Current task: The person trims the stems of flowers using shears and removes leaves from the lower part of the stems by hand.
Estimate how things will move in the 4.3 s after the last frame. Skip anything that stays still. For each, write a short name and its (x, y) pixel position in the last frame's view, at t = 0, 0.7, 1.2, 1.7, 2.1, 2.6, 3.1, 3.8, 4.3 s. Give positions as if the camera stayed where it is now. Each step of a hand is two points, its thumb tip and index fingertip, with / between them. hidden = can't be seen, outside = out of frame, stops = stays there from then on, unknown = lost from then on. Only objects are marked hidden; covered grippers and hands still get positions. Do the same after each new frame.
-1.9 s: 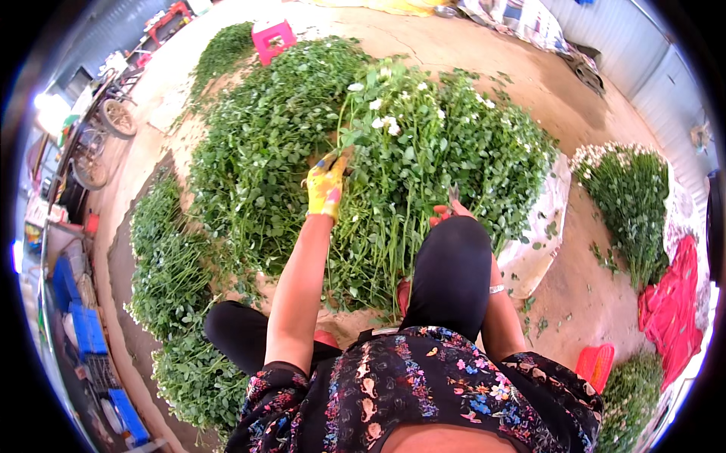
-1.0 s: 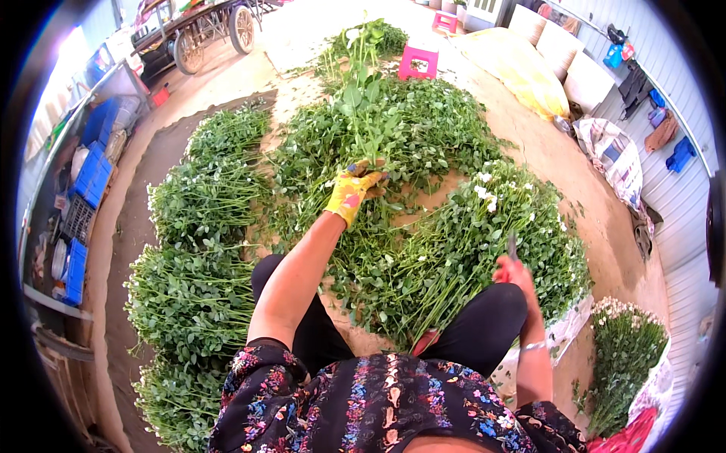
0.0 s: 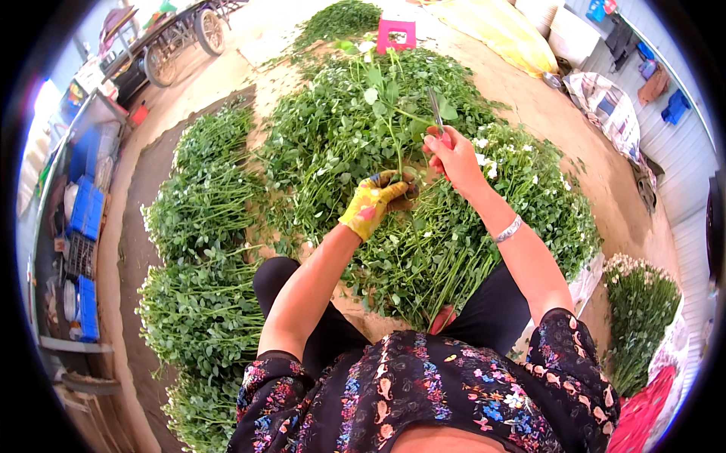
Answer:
red-handled shears: (441, 131) (413, 144) (435, 127) (437, 130) (433, 135) (441, 135) (446, 127) (442, 131) (438, 137)
leafy white flower stem: (396, 147) (391, 139) (372, 140) (371, 147) (381, 153) (381, 152) (380, 156) (383, 157) (390, 163)
left hand: (404, 184)/(408, 177) (391, 174)/(390, 162) (370, 164)/(376, 154) (366, 164)/(375, 166) (371, 167)/(377, 168) (371, 169)/(377, 169) (373, 174)/(387, 174) (375, 177)/(388, 178) (383, 177)/(392, 181)
right hand: (428, 138)/(430, 139) (402, 165)/(400, 146) (422, 144)/(422, 129) (433, 145)/(439, 124) (438, 149)/(442, 133) (441, 147)/(445, 131) (439, 146)/(439, 137) (436, 148)/(432, 149) (434, 157)/(431, 150)

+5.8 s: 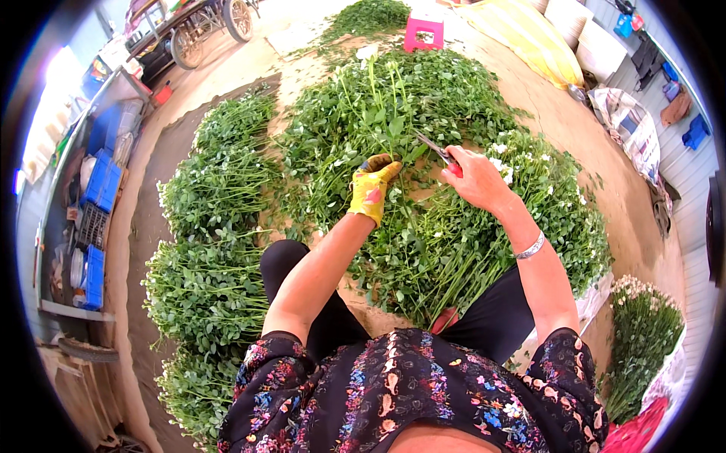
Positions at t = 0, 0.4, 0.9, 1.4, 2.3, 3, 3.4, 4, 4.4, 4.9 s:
red-handled shears: (442, 155) (438, 154) (435, 152) (439, 127) (493, 101) (495, 123) (490, 132) (492, 139) (507, 155) (529, 170)
leafy white flower stem: (388, 142) (393, 136) (390, 134) (398, 139) (390, 142) (173, 240) (183, 310) (196, 303) hidden hidden
left hand: (397, 163)/(391, 156) (398, 163)/(392, 155) (394, 158)/(386, 148) (399, 164)/(392, 155) (383, 153)/(378, 149) (174, 241)/(167, 247) (175, 308)/(167, 314) (195, 296)/(184, 302) (188, 301)/(180, 307) (179, 307)/(170, 305)
right hand: (447, 171)/(453, 160) (442, 168)/(448, 156) (439, 167)/(444, 153) (447, 144)/(453, 126) (472, 115)/(478, 106) (482, 135)/(480, 121) (480, 143)/(478, 132) (482, 151)/(480, 138) (497, 166)/(497, 152) (519, 175)/(525, 173)

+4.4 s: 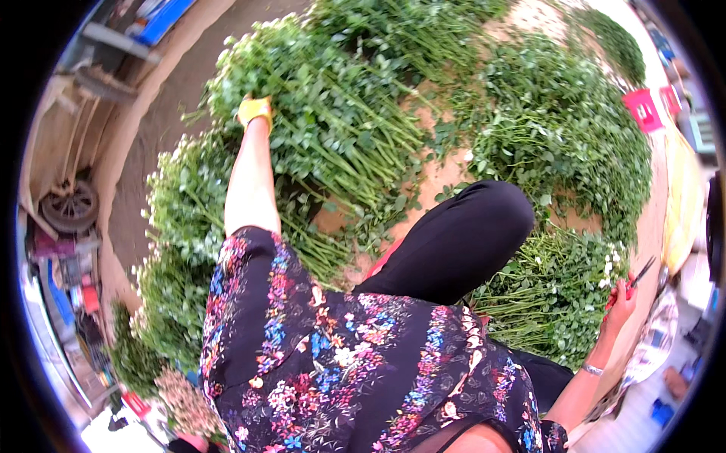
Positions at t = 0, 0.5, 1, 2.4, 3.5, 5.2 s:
red-handled shears: (631, 283) (614, 292) (583, 298) (594, 291) (618, 269) (611, 283)
leafy white flower stem: hidden hidden (571, 298) (602, 281) (616, 233) (603, 240)
left hand: (270, 93)/(253, 91) (252, 91)/(242, 82) (378, 54)/(376, 45) (594, 282)/(596, 273) (609, 235)/(615, 234) (598, 240)/(601, 239)
right hand: (622, 281)/(628, 272) (609, 287)/(611, 289) (572, 299)/(575, 303) (586, 294)/(610, 295) (612, 267)/(621, 263) (602, 280)/(610, 272)

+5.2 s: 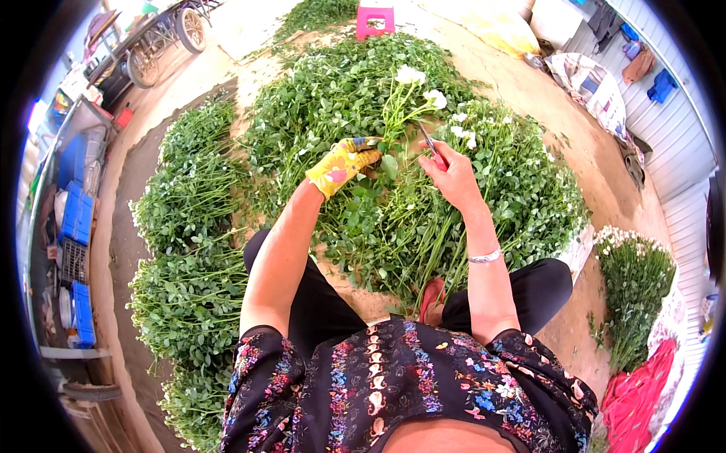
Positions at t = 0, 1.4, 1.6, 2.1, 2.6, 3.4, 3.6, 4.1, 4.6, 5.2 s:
red-handled shears: (433, 151) (377, 132) (379, 129) (381, 138) (373, 131) (364, 132) (364, 136) (377, 137) (393, 176) (387, 174)
leafy white flower stem: (385, 147) (356, 127) (357, 126) (351, 120) (353, 116) (352, 113) (351, 115) (353, 116) (349, 147) (351, 152)
left hand: (379, 154)/(385, 149) (362, 130)/(361, 124) (361, 132)/(359, 125) (358, 128)/(357, 124) (356, 126)/(355, 122) (352, 126)/(363, 121) (359, 127)/(366, 119) (357, 124)/(361, 120) (321, 112)/(336, 98) (332, 119)/(332, 110)
right hand: (421, 163)/(423, 148) (376, 143)/(362, 146) (375, 141)/(363, 145) (380, 153)/(364, 156) (376, 138)/(352, 146) (369, 145)/(345, 153) (368, 147)/(346, 155) (376, 147)/(355, 152) (383, 191)/(379, 180) (379, 199)/(378, 185)

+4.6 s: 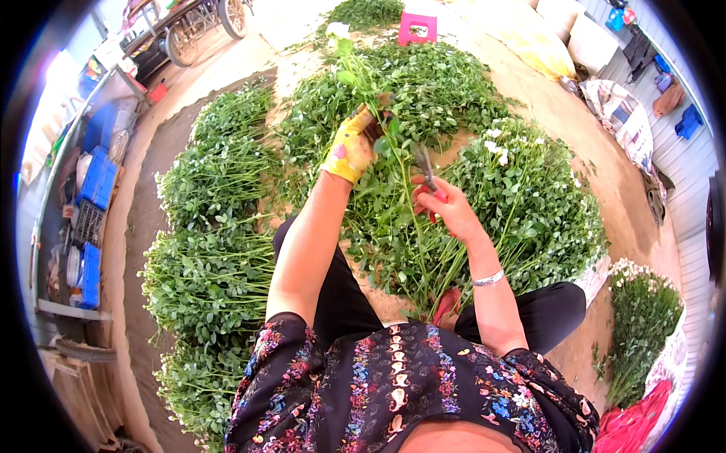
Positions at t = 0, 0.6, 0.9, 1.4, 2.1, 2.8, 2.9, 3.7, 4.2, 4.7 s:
red-handled shears: (430, 181) (424, 179) (443, 177) (451, 183) (418, 164) (360, 225) (363, 218) (388, 205) (401, 222) (395, 233)
leafy white flower stem: (391, 147) (391, 153) (382, 146) (364, 159) (364, 188) (331, 198) (326, 196) (217, 231) (181, 160) hidden
left hand: (369, 110)/(383, 98) (377, 119)/(378, 109) (367, 117)/(364, 109) (365, 127)/(363, 121) (368, 138)/(366, 139) (338, 140)/(335, 143) (334, 145)/(330, 148) (200, 221)/(200, 219) (165, 156)/(167, 159) (265, 213)/(259, 207)
right hand: (419, 194)/(415, 183) (413, 202)/(414, 189) (429, 195)/(430, 185) (441, 189)/(448, 173) (402, 184)/(402, 171) (359, 231)/(352, 235) (360, 224)/(353, 229) (383, 212)/(378, 214) (395, 225)/(392, 227) (387, 238)/(387, 238)

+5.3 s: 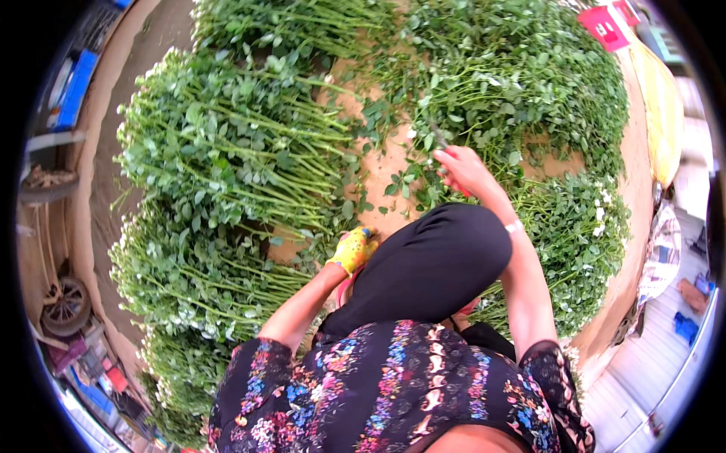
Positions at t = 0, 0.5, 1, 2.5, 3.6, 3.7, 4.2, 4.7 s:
red-handled shears: (446, 152) (534, 155) (569, 245) (585, 242) (511, 287) (493, 301) stops
leafy white flower stem: hidden hidden (549, 252) (595, 184) hidden hidden hidden hidden
left hand: (378, 242)/(376, 231) (364, 242)/(364, 233) (406, 141)/(412, 132) (579, 176)/(584, 162) (538, 103)/(542, 100) (535, 96)/(538, 95) (550, 121)/(550, 109) (560, 142)/(554, 124)
right hand: (438, 154)/(441, 165) (528, 136)/(525, 144) (556, 248)/(558, 248) (551, 249)/(580, 237) (513, 280)/(509, 276) (504, 288)/(497, 290) (495, 287)/(486, 291) (502, 300)/(489, 302)

